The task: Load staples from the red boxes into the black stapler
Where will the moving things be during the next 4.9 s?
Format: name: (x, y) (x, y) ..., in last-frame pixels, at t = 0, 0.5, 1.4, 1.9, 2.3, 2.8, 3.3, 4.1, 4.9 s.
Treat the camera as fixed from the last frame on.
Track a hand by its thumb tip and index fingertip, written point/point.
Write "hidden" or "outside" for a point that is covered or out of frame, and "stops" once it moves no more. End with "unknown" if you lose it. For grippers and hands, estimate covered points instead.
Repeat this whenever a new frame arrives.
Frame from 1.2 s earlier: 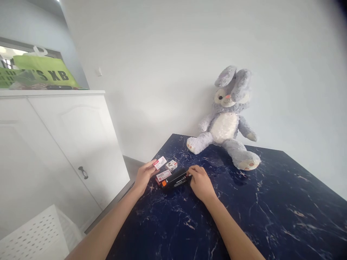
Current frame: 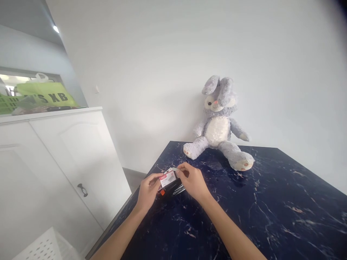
black stapler with orange button: (172, 189) (172, 189) (172, 189) (172, 189) (175, 186) (172, 188) (173, 187) (175, 189) (186, 176)
red and white staple box: (168, 178) (169, 177) (165, 176) hidden hidden hidden hidden (151, 178) (157, 181)
left hand: (163, 178)/(164, 176) (163, 177)/(163, 175) (158, 175)/(160, 167) (158, 178)/(159, 177) (167, 193)/(167, 178) (163, 205)/(167, 178) (164, 205)/(167, 179) (156, 177)/(156, 176) (158, 184)/(158, 179)
right hand: (180, 170)/(178, 170) (181, 169)/(177, 167) (177, 171)/(175, 168) (191, 179)/(188, 176) (184, 187)/(181, 177) (184, 189)/(181, 179) (184, 189)/(181, 174) (179, 195)/(179, 180) (188, 176)/(191, 177)

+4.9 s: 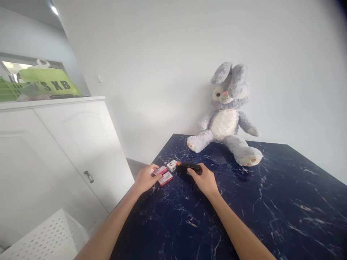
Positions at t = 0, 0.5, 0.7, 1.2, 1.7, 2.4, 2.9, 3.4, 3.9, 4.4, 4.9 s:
black stapler with orange button: (189, 168) (188, 169) (188, 169) (186, 169) (208, 197) (252, 214) (253, 212) (253, 212) (238, 201) (238, 200) (243, 205)
red and white staple box: (160, 171) (157, 174) (162, 184) (177, 216) outside stops
red and white staple box: (165, 178) (167, 178) (166, 178) (172, 173) (180, 203) (217, 226) (214, 220) (240, 249) stops
red and white staple box: (166, 181) (167, 186) (171, 187) (178, 184) (178, 184) (178, 184) (230, 222) (245, 235) stops
small white printed box: (172, 165) (172, 165) (172, 165) (172, 165) (172, 165) (199, 201) hidden hidden hidden hidden hidden
left hand: (161, 174)/(161, 169) (161, 175)/(165, 175) (159, 172)/(164, 172) (175, 176)/(176, 164) (181, 196)/(186, 192) (211, 204)/(213, 197) (209, 200)/(207, 204) (208, 197)/(213, 189) (217, 211)/(223, 194) (218, 210)/(223, 195) (215, 212)/(225, 197)
right hand: (191, 168)/(195, 169) (164, 187)/(166, 177) (166, 186)/(169, 178) (190, 169)/(190, 163) (213, 204)/(211, 195) (269, 232)/(261, 202) outside/(247, 252) (287, 223)/(276, 219) (271, 226)/(259, 205) (266, 227)/(260, 198) (271, 228)/(264, 221)

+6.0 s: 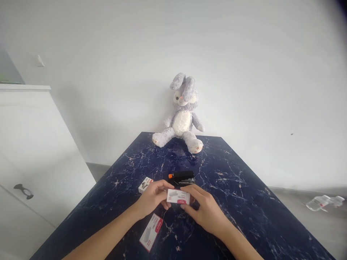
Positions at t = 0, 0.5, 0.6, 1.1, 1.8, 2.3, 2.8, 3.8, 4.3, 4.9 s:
red and white staple box: (178, 196) (170, 189) (170, 189) (170, 189) (171, 192) stops
silver strip of staples: hidden hidden hidden hidden hidden hidden hidden (185, 194) (186, 193) (199, 186)
left hand: (172, 192)/(175, 191) (165, 181)/(167, 181) (165, 181)/(167, 182) (165, 182)/(167, 182) (168, 184)/(169, 184) stops
right hand: (186, 204)/(181, 191) (184, 202)/(179, 195) (184, 202)/(178, 197) (185, 203)/(182, 193) (190, 201)/(182, 200) (190, 195)/(185, 190) (190, 195)/(185, 184) (189, 196)/(185, 188) (189, 193)/(186, 190) (202, 182)/(198, 183)

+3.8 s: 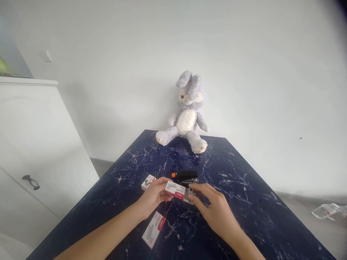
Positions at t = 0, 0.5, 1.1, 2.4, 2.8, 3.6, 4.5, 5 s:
red and white staple box: (175, 190) (176, 190) (175, 190) (179, 189) (183, 191) (183, 200) stops
silver strip of staples: (189, 194) (190, 193) (204, 187) hidden hidden (212, 193) (205, 185) (199, 187)
left hand: (172, 185)/(173, 184) (172, 186)/(173, 184) (172, 183)/(173, 184) (172, 183)/(179, 181) (179, 192)/(182, 184) (172, 188)/(176, 187) (175, 186)/(179, 174) (174, 186)/(180, 175)
right hand: (193, 196)/(189, 188) (193, 194)/(190, 189) (207, 183)/(202, 183) (195, 186)/(189, 191) (195, 187)/(188, 188) (214, 187)/(213, 184) (205, 187)/(208, 188) (200, 188)/(203, 191)

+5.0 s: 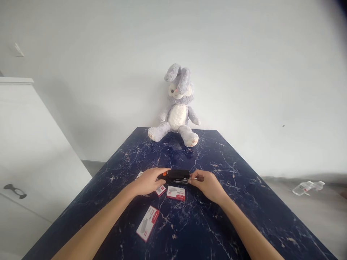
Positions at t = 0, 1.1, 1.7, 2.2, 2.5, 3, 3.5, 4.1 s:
silver strip of staples: (191, 178) (197, 174) (193, 179) (190, 179) (190, 180) (191, 179) hidden hidden
left hand: (166, 180)/(172, 169) (165, 181)/(170, 171) (165, 181)/(170, 171) (165, 181)/(171, 171) (165, 181)/(171, 171) (165, 181)/(170, 170) (164, 176)/(168, 172) (160, 193)/(168, 173)
right hand: (191, 180)/(194, 182) (198, 174)/(195, 173) (199, 175)/(199, 175) (194, 179)/(192, 177) (193, 180)/(191, 178) (198, 181)/(195, 173) (188, 185)/(190, 165) (189, 184)/(189, 173)

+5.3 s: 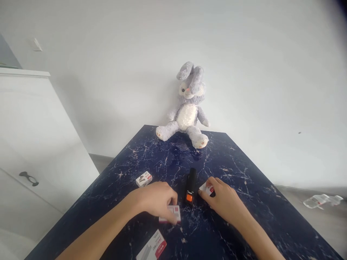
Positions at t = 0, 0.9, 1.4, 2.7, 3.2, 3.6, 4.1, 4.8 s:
black stapler with orange button: (191, 187) (191, 187) (191, 187) (188, 184) (189, 183) (190, 184) (191, 182) (206, 173)
red and white staple box: (152, 248) (152, 248) (151, 247) (180, 203) (181, 203) (181, 205) (181, 205) (198, 193)
red and white staple box: (171, 214) (165, 216) (152, 244) (180, 200) (181, 201) (181, 202) (181, 202) (198, 191)
red and white staple box: (207, 189) (167, 211) (154, 238) (180, 191) (180, 191) (181, 192) (181, 192) (197, 181)
small white printed box: (144, 179) (144, 179) (144, 179) (144, 179) (144, 179) (149, 179) (178, 176) (195, 168)
left hand: (175, 221)/(172, 209) (169, 173)/(165, 183) (170, 176)/(166, 187) (182, 208)/(186, 173) (180, 208)/(184, 171) (146, 185)/(159, 172) (168, 187)/(178, 167) (196, 201)/(190, 160)
right hand: (204, 188)/(208, 188) (167, 216)/(171, 210) (158, 243)/(158, 228) (189, 186)/(188, 184) (190, 186)/(188, 183) (190, 185)/(189, 183) (191, 186)/(188, 182) (206, 179)/(204, 172)

